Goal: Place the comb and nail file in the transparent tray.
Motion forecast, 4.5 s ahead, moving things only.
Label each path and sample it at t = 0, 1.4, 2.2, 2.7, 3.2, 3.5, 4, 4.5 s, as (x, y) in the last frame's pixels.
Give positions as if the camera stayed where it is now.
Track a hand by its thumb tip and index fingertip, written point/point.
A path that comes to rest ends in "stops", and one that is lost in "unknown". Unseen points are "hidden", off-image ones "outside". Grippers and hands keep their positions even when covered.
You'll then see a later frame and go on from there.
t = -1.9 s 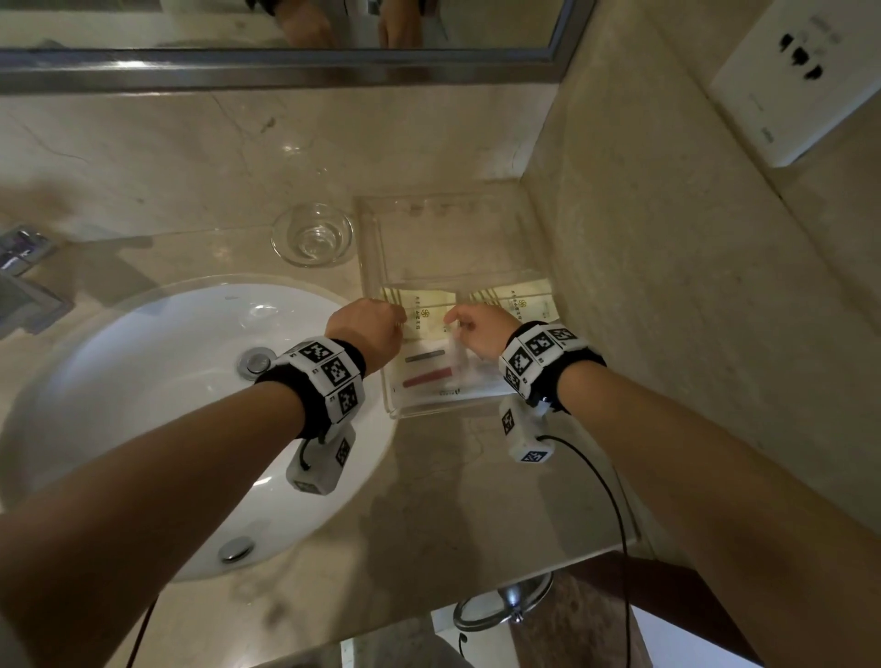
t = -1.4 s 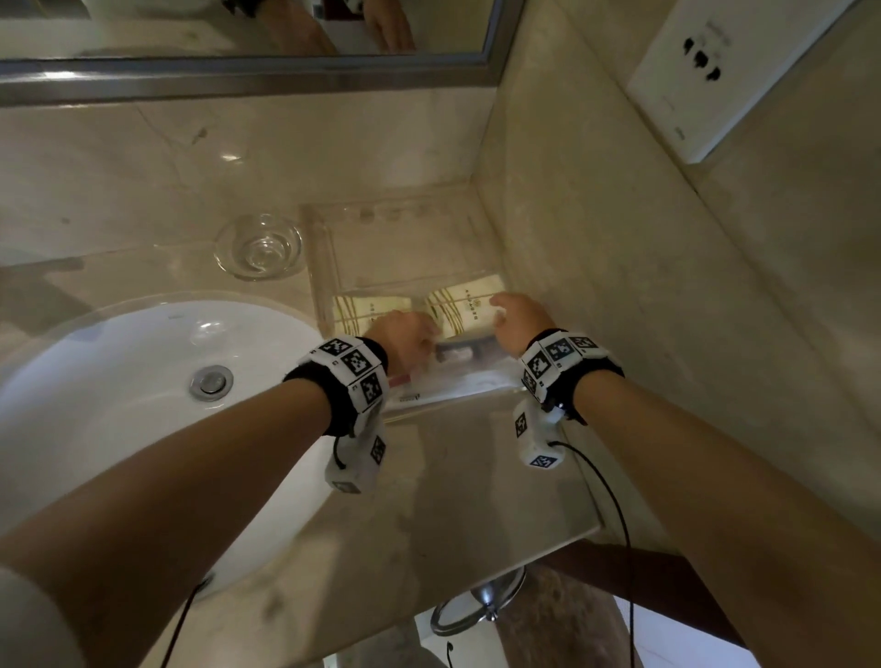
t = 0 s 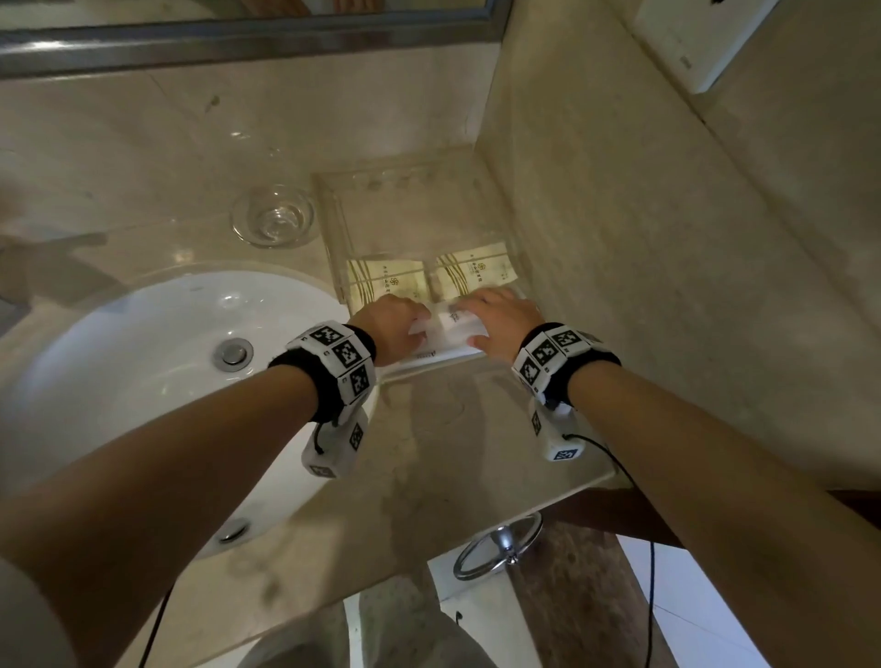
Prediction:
yellow-topped toiletry packet: (388, 284) (396, 283) (395, 285) (396, 284) (392, 286) (392, 285) (393, 284) (366, 201)
yellow-topped toiletry packet: (475, 271) (468, 274) (472, 268) (476, 266) (478, 266) (478, 265) (478, 265) (447, 188)
left hand: (421, 336)/(421, 327) (383, 306)/(396, 286) (397, 306)/(407, 293) (401, 298)/(401, 282) (391, 309)/(379, 289) (391, 314)/(382, 289) (413, 320)/(401, 296) (404, 382)/(414, 299)
right hand: (468, 338)/(454, 303) (465, 303)/(459, 284) (469, 306)/(435, 290) (453, 301)/(440, 283) (440, 330)/(446, 288) (441, 324)/(435, 295) (446, 318)/(445, 285) (477, 361)/(450, 287)

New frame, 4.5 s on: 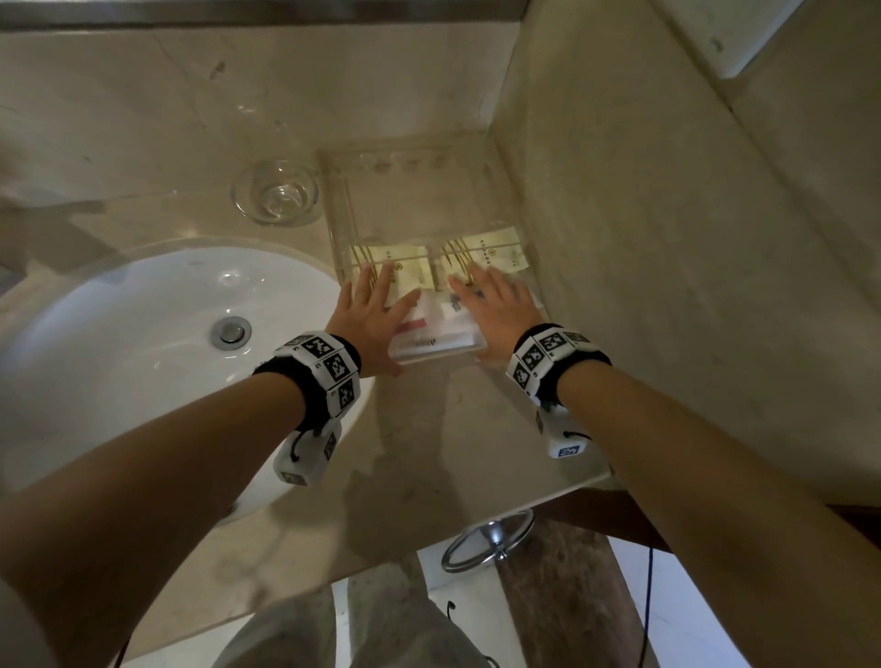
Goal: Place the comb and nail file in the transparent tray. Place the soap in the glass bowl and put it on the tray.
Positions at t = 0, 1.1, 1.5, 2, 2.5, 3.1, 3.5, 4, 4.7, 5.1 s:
transparent plastic tray: (440, 299) (420, 212) (418, 205) (419, 204) stops
small white soap: hidden hidden hidden hidden outside outside outside outside (160, 157) (268, 187)
left hand: (402, 370)/(416, 285) (368, 256)/(390, 220) (365, 255)/(392, 214) (387, 259)/(383, 213) (119, 225)/(118, 242) outside outside outside (169, 167)/(163, 124) (264, 199)/(260, 162)
right hand: (477, 352)/(454, 275) (475, 249)/(450, 222) (472, 234)/(448, 217) (437, 260)/(444, 218) (249, 209)/(265, 212) (101, 208)/(116, 231) (147, 219)/(176, 222) (162, 206)/(188, 213) (284, 169)/(295, 165) (332, 179)/(339, 181)

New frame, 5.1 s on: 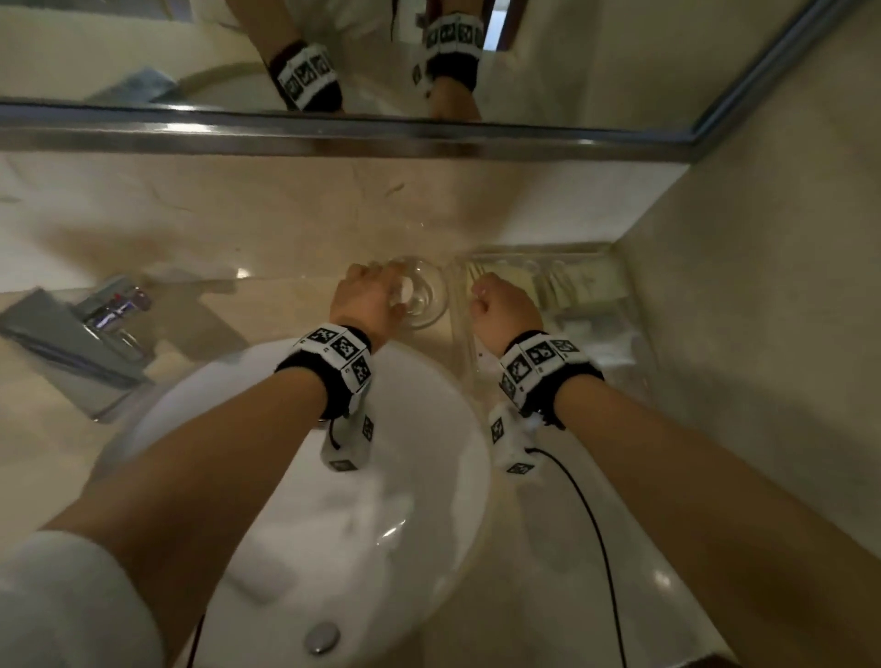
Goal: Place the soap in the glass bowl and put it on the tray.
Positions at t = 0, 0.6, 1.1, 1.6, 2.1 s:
small white soap: (405, 289) (409, 295) (392, 308) (523, 296) (562, 295)
clear glass bowl: (417, 292) (417, 292) (399, 305) (524, 292) (561, 292)
left hand: (403, 305)/(401, 264) (375, 296)/(363, 277) (351, 314)/(355, 305) (484, 287)/(488, 282) (528, 292)/(536, 279)
right hand: (478, 295)/(477, 291) (475, 300)/(470, 296) (446, 291)/(454, 299) (566, 300)/(550, 291) (592, 316)/(590, 290)

